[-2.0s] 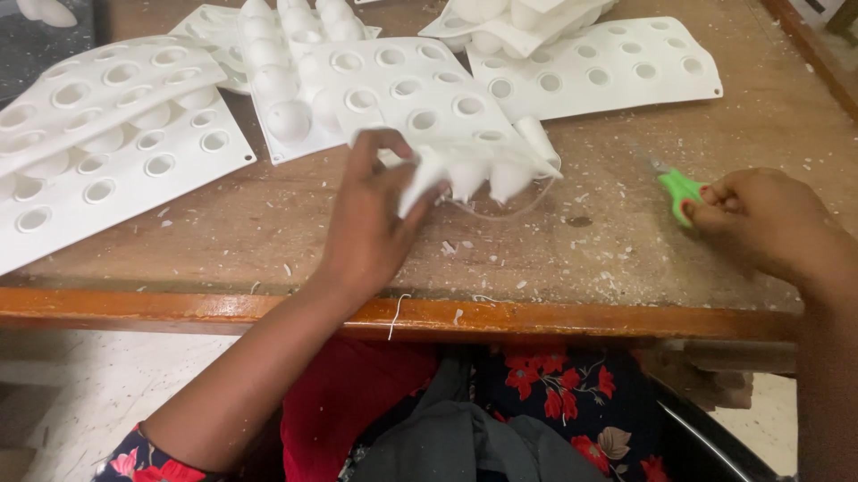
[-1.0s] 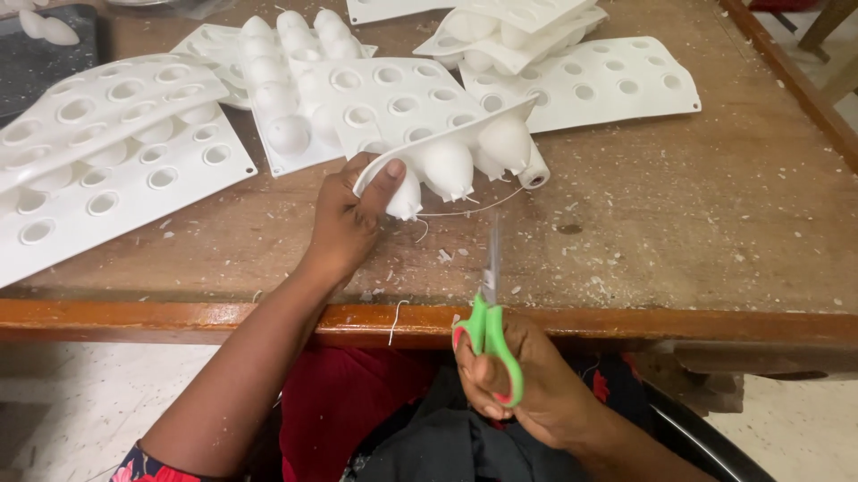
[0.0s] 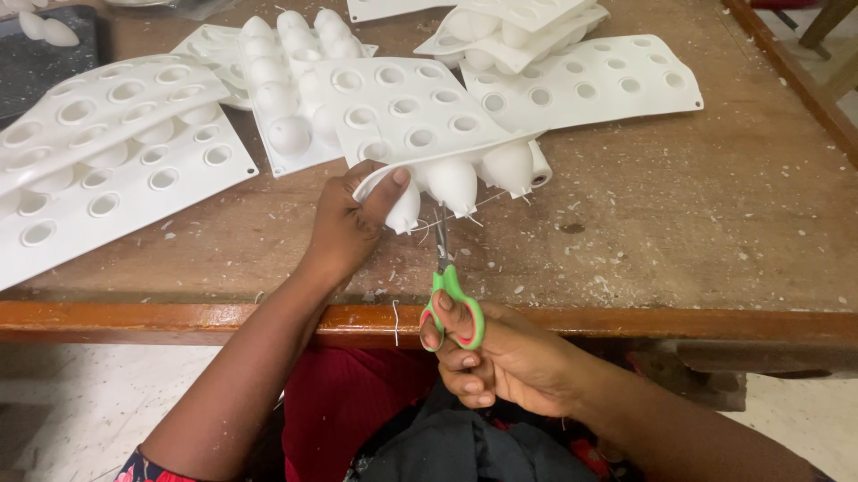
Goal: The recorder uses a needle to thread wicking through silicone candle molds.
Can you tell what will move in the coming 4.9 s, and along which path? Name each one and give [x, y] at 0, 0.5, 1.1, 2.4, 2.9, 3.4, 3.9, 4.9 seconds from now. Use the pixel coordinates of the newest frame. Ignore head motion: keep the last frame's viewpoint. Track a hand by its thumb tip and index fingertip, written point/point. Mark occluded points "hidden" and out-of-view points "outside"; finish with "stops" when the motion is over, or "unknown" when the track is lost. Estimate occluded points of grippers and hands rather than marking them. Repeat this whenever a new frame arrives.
green-handled scissors: [446, 281] [443, 277] [451, 293] [589, 213] [577, 166] stops
white silicone mold, large cavities: [422, 131] [422, 131] [424, 134] [388, 185] [384, 182] [380, 180] [354, 145] [124, 166]
left hand: [403, 175]/[411, 185] [406, 176]/[411, 185] [406, 180]/[410, 192] [322, 147]/[313, 143] [323, 172]/[328, 164] [327, 149]/[318, 153] [253, 114]/[244, 98] outside
right hand: [444, 294]/[441, 344] [443, 295]/[446, 343] [457, 314]/[471, 359] [634, 229]/[637, 234] [517, 167]/[534, 166] [441, 162]/[457, 143] [417, 71]/[406, 52] [298, 166]/[279, 150]

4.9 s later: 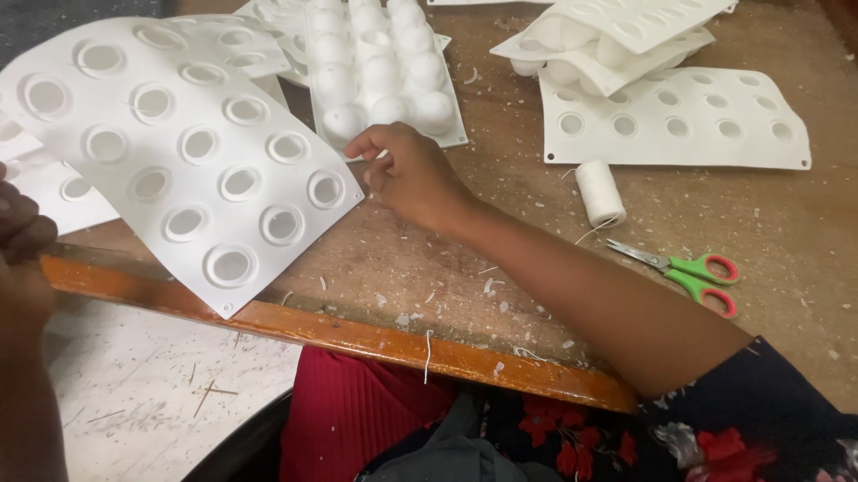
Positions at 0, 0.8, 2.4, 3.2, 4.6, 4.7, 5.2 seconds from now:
white silicone mold, small cavities: [674, 118] [674, 118] hidden [440, 205] stops
long metal needle: hidden [611, 148] hidden [616, 178] [563, 146] [574, 147] [607, 193]
left hand: outside/[1, 194] [543, 120]/[561, 98] unknown
right hand: [368, 175]/[351, 154] [609, 184]/[593, 194] [585, 267]/[579, 270] [611, 224]/[596, 223] [594, 242]/[587, 236] [609, 224]/[600, 211] [640, 207]/[636, 202]

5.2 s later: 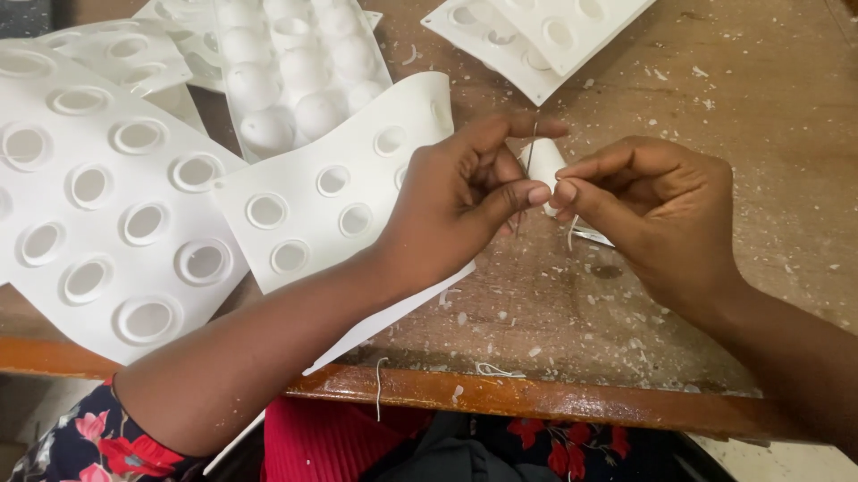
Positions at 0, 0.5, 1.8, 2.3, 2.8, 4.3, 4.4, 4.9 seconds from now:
long metal needle: [527, 177] [537, 204] [540, 203] [541, 204] [527, 240] [575, 270] [600, 206] [636, 100]
left hand: [543, 189]/[553, 137] [540, 201]/[564, 187] [543, 214]/[559, 201] [543, 211]/[544, 201] [534, 195]/[534, 177] [520, 172]/[520, 167] [523, 175]/[521, 169] [515, 254]/[514, 196]
right hand: [570, 187]/[566, 181] [578, 172]/[577, 163] [571, 187]/[567, 174] [567, 189]/[555, 180] [556, 197]/[546, 200] [550, 234]/[531, 217] [555, 223]/[542, 214] [633, 156]/[618, 172]

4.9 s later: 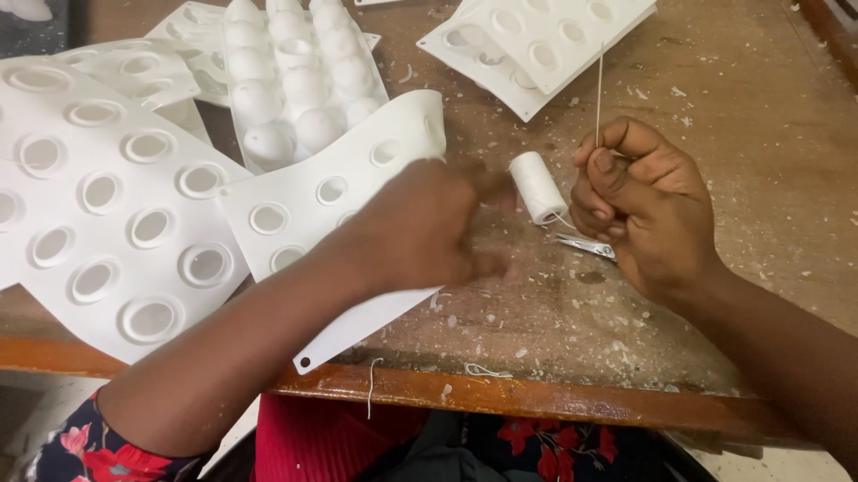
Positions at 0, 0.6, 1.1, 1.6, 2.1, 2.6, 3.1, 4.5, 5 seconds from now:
white silicone mold, small cavities: [338, 212] [347, 211] [364, 216] [402, 223] [383, 215] [371, 229] [372, 233] [369, 229] [380, 226]
long metal needle: [599, 100] [569, 117] [559, 129] [582, 105] [594, 102] [546, 155] [541, 166] [532, 174] [541, 182]
left hand: [494, 247]/[494, 193] [458, 162]/[455, 148] [474, 185]/[479, 136] [552, 253]/[516, 167] [523, 166]/[511, 160] [460, 120]/[457, 92] [463, 121]/[462, 101] [484, 138]/[475, 92] [504, 151]/[504, 114]
right hand: [599, 153]/[585, 167] [567, 165]/[552, 172] [553, 186]/[533, 187] [575, 151]/[565, 153] [601, 127]/[590, 121] [583, 176]/[557, 164] [575, 193]/[547, 173] [562, 201]/[535, 187] [551, 198]/[530, 189]

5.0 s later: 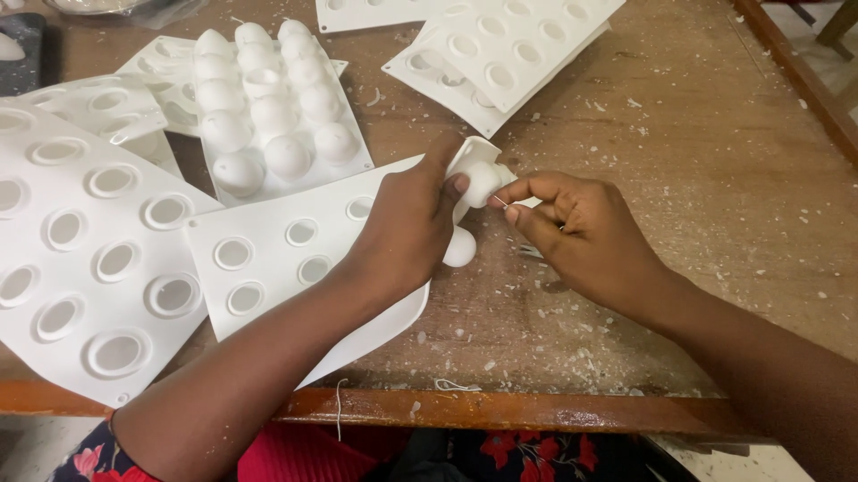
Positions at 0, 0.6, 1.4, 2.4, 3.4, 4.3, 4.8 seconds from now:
white silicone mold, small cavities: [342, 254] [350, 249] [375, 248] [375, 247] [363, 249] stops
long metal needle: [501, 202] hidden hidden [551, 183] [561, 189] [577, 248] [552, 215]
left hand: [462, 176]/[462, 140] [460, 228]/[483, 176] [494, 260]/[514, 232] [481, 266]/[498, 260] [480, 224]/[495, 222] [480, 216]/[495, 209] [486, 222]/[498, 207]
right hand: [511, 218]/[493, 209] [507, 217]/[511, 219] [527, 210]/[513, 208] [583, 145]/[571, 151] [538, 222]/[533, 214] [581, 290]/[581, 283] [529, 256]/[524, 252]

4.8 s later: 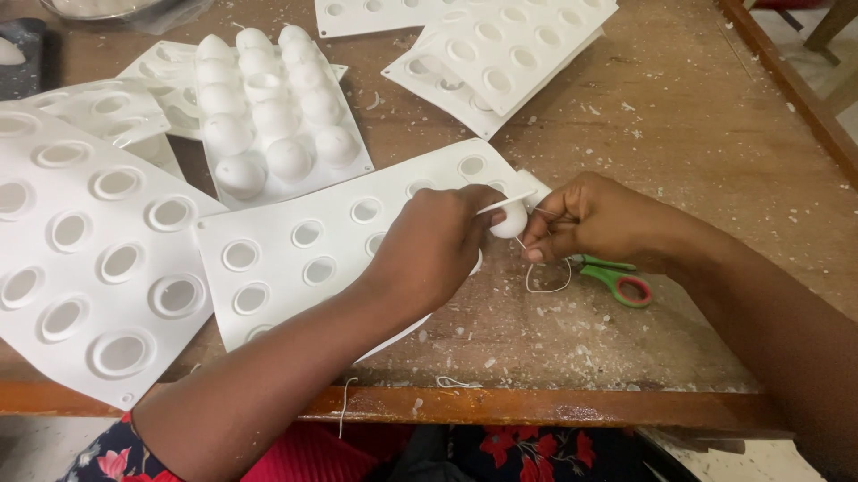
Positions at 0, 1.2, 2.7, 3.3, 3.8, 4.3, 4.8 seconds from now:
green-handled scissors: [603, 274] [603, 274] [603, 274] [611, 293] [732, 277] outside [542, 424]
long metal needle: [550, 214] [555, 236] [625, 223] [669, 297] stops
left hand: [484, 222]/[496, 206] [471, 247]/[484, 230] [506, 235]/[496, 207] [521, 232]/[516, 174] [522, 222]/[512, 168] [516, 213]/[508, 173] [515, 217]/[511, 164]
right hand: [527, 255]/[522, 251] [552, 289]/[549, 280] [641, 252]/[637, 231] [617, 290]/[638, 267] [688, 277]/[660, 277] [633, 291]/[553, 374] [571, 262]/[522, 351]

